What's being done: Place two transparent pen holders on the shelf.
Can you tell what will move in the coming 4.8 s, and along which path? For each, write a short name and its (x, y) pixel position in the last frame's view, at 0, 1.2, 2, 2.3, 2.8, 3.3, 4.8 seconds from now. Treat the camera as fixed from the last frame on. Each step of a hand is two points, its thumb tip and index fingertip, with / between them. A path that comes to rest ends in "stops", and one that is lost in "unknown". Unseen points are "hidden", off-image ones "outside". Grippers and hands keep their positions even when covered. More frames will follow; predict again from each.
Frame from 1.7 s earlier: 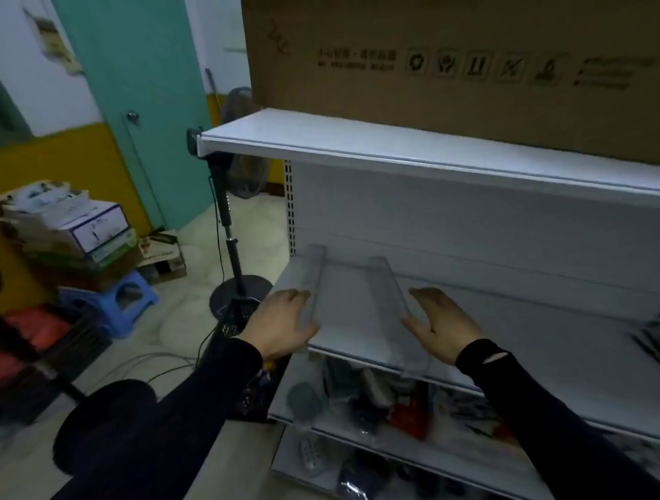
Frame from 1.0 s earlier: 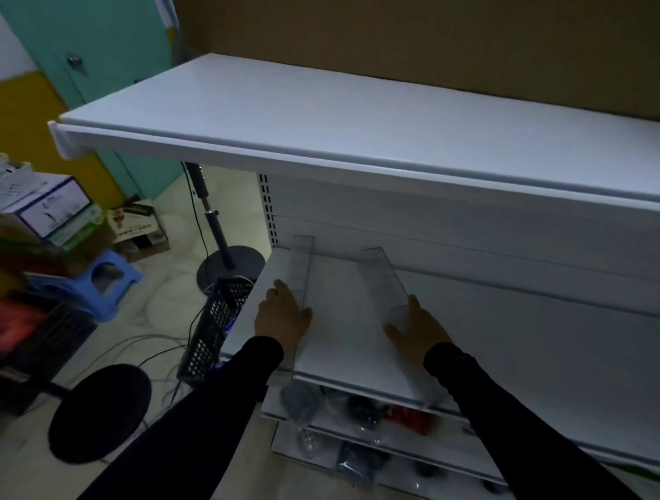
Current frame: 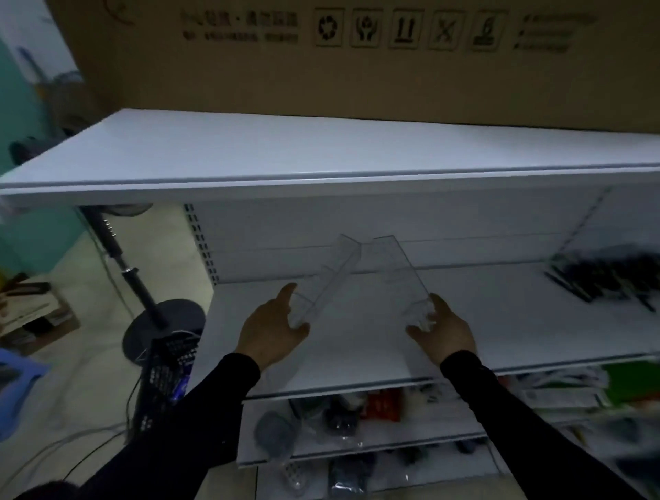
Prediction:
transparent pen holder: (307, 299) outside outside outside outside outside outside
transparent pen holder: (410, 297) outside outside outside outside outside outside
left hand: (312, 321)/(293, 278) outside outside outside outside outside outside
right hand: (406, 324)/(431, 293) outside outside outside outside outside outside

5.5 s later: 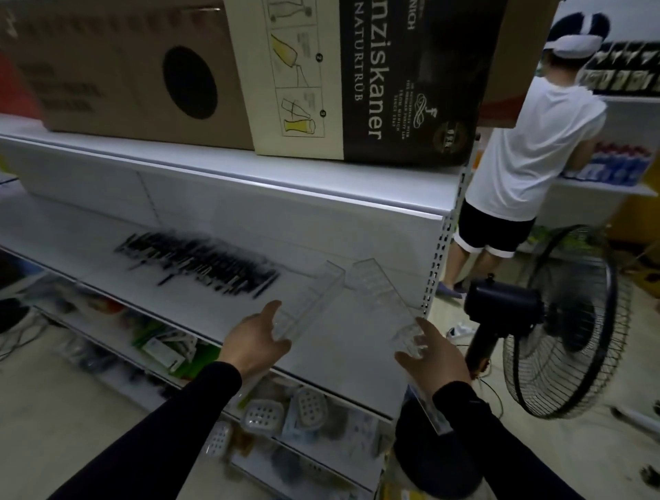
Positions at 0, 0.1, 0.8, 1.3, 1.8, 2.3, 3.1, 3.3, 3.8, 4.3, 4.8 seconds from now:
transparent pen holder: (295, 314) (292, 308) (270, 307) (269, 318) (286, 324) (318, 328) (298, 329) (308, 329) (333, 320) (349, 315) (349, 314)
transparent pen holder: (398, 325) (394, 320) (370, 309) (379, 303) (362, 290) stops
left hand: (293, 336)/(278, 293) (287, 324)/(275, 283) (255, 317)/(253, 285) (251, 325)/(257, 292) (259, 329)/(272, 297) (290, 325)/(299, 298) (276, 307)/(266, 329) (276, 312)/(293, 275) (280, 306)/(295, 287) (306, 299)/(307, 278) (305, 297)/(307, 278)
right hand: (397, 350)/(418, 315) (389, 344)/(411, 312) (355, 324)/(371, 297) (370, 309)/(378, 289) (354, 288)/(364, 280) (341, 311)/(353, 298) (255, 339)/(299, 304) (274, 341)/(303, 304) (336, 316)/(353, 308) (344, 316)/(368, 305) (342, 316)/(366, 303)

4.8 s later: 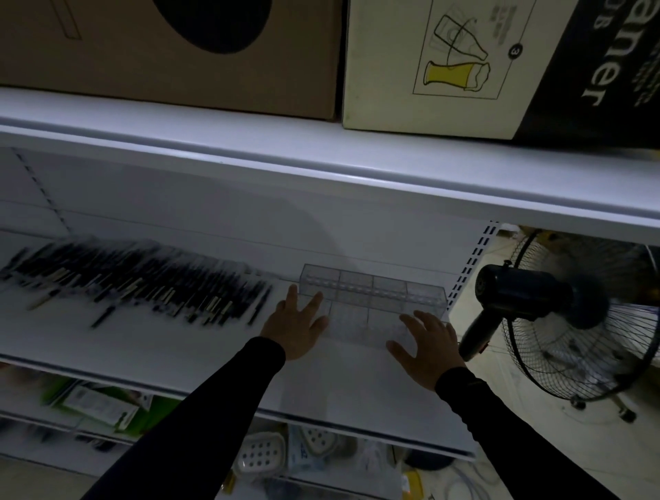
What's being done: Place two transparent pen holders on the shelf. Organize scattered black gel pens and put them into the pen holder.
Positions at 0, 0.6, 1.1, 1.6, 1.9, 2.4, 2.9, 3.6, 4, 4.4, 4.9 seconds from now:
pile of black gel pens: (139, 280) (139, 280) (101, 272) (66, 270) (84, 273) (116, 273) (133, 275) (154, 274) (180, 279) (203, 285) (202, 285)
left hand: (326, 317)/(319, 290) (218, 302)/(200, 286) (42, 280)/(34, 261) outside outside (40, 271)/(28, 248) (82, 264)/(77, 245) (119, 272)/(109, 251) (159, 286)/(146, 256) (182, 291)/(167, 257) (182, 286)/(163, 258)
right hand: (392, 340)/(400, 313) (286, 317)/(301, 290) (174, 296)/(203, 276) (153, 282)/(182, 263) (166, 278)/(193, 262) (188, 277)/(238, 262) (189, 286)/(234, 273) (192, 285)/(237, 276) (198, 286)/(244, 278) (211, 295)/(265, 281) (216, 299)/(265, 282)

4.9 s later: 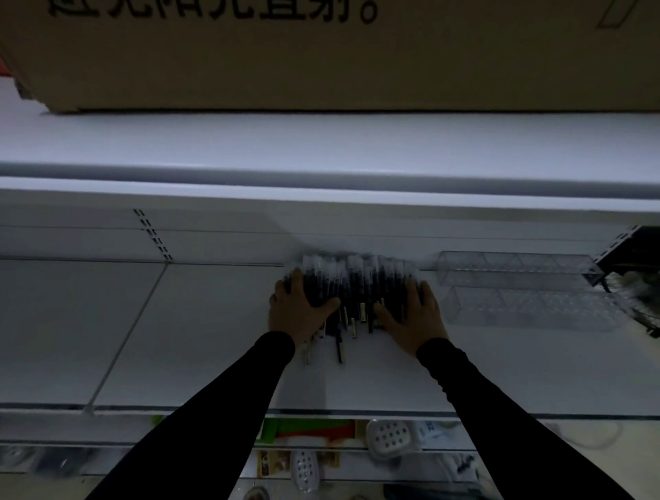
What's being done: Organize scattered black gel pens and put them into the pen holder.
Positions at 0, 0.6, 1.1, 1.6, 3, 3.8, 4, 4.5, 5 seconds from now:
pile of black gel pens: (353, 292) (353, 295) (346, 298) (353, 316) stops
bunch of black gel pens: hidden (297, 297) (289, 293) (309, 297) (466, 301) (466, 294) (453, 288) (437, 271) (440, 273)
black gel pen: hidden hidden hidden hidden (536, 309) (531, 246) (506, 240) (477, 230) (461, 246)
left hand: (338, 298)/(294, 268) (316, 305)/(277, 283) (310, 301)/(274, 280) (327, 303)/(307, 277) (496, 309)/(486, 295) (482, 281)/(477, 288) (470, 275)/(466, 280) (456, 259)/(450, 254) (456, 263)/(454, 262)
right hand: (377, 305)/(412, 278) (377, 321)/(406, 286) (381, 335)/(407, 301) (425, 353)/(445, 322) (554, 291)/(545, 296) (541, 234)/(544, 233) (518, 225)/(518, 227) (488, 217)/(483, 211) (467, 233)/(466, 224)

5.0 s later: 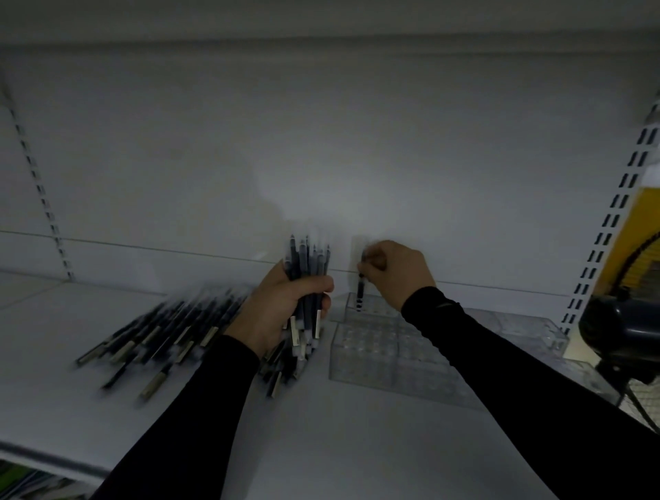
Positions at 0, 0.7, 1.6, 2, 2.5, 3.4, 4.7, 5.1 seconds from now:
black gel pen: hidden hidden (390, 265) (378, 263) (372, 289) stops
black gel pen: hidden hidden hidden hidden hidden (354, 272) (382, 288) (382, 288)
left hand: (329, 280)/(328, 280) (336, 281)/(335, 281) (326, 279)/(319, 281) (327, 281)/(321, 282) (326, 283)/(321, 284) (332, 285)/(328, 283) (331, 285)/(327, 285) (337, 290)/(345, 290)
right hand: (362, 260)/(367, 254) (353, 254)/(357, 270) (396, 241)/(393, 248) (381, 238)/(381, 244) (371, 271)/(384, 292) (376, 235)/(373, 249) (384, 261)/(391, 272) (331, 267)/(331, 286)

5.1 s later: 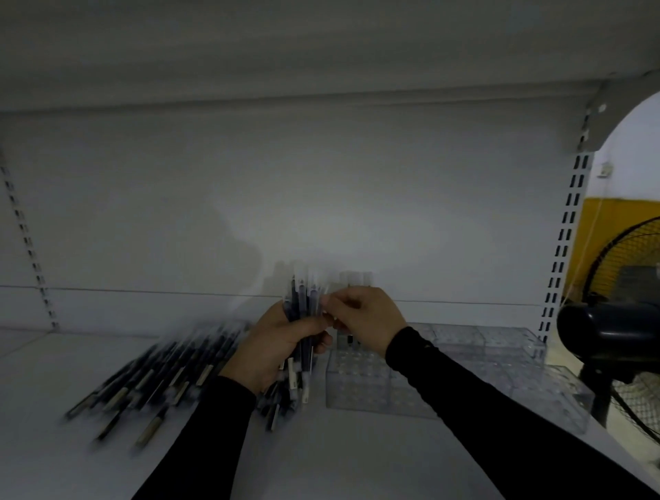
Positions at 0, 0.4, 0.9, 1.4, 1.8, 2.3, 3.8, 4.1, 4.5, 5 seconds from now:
bunch of black gel pens: (301, 332) (300, 332) (295, 329) (293, 329) (294, 328) (295, 328) (289, 325) (290, 325) (294, 327) (297, 328)
black gel pen: (316, 328) (315, 328) (342, 305) (360, 288) (388, 288) (382, 304) (380, 317) (380, 317) (380, 317) hidden
black gel pen: hidden hidden hidden hidden hidden hidden (356, 294) (353, 302) (354, 318) hidden
left hand: (328, 317)/(336, 317) (327, 321)/(331, 316) (317, 313)/(313, 308) (313, 314)/(310, 314) (316, 315)/(314, 317) (316, 316)/(315, 320) (309, 312)/(307, 314) (312, 312)/(309, 314) (317, 314)/(317, 317) (324, 314)/(328, 308)
right hand: (320, 295)/(321, 313) (321, 299)/(325, 313) (358, 263)/(354, 273) (370, 255)/(367, 258) (395, 253)/(392, 255) (384, 269)/(384, 270) (363, 261)/(363, 264) (355, 270)/(358, 274) (350, 284)/(360, 297) (325, 287)/(328, 308)

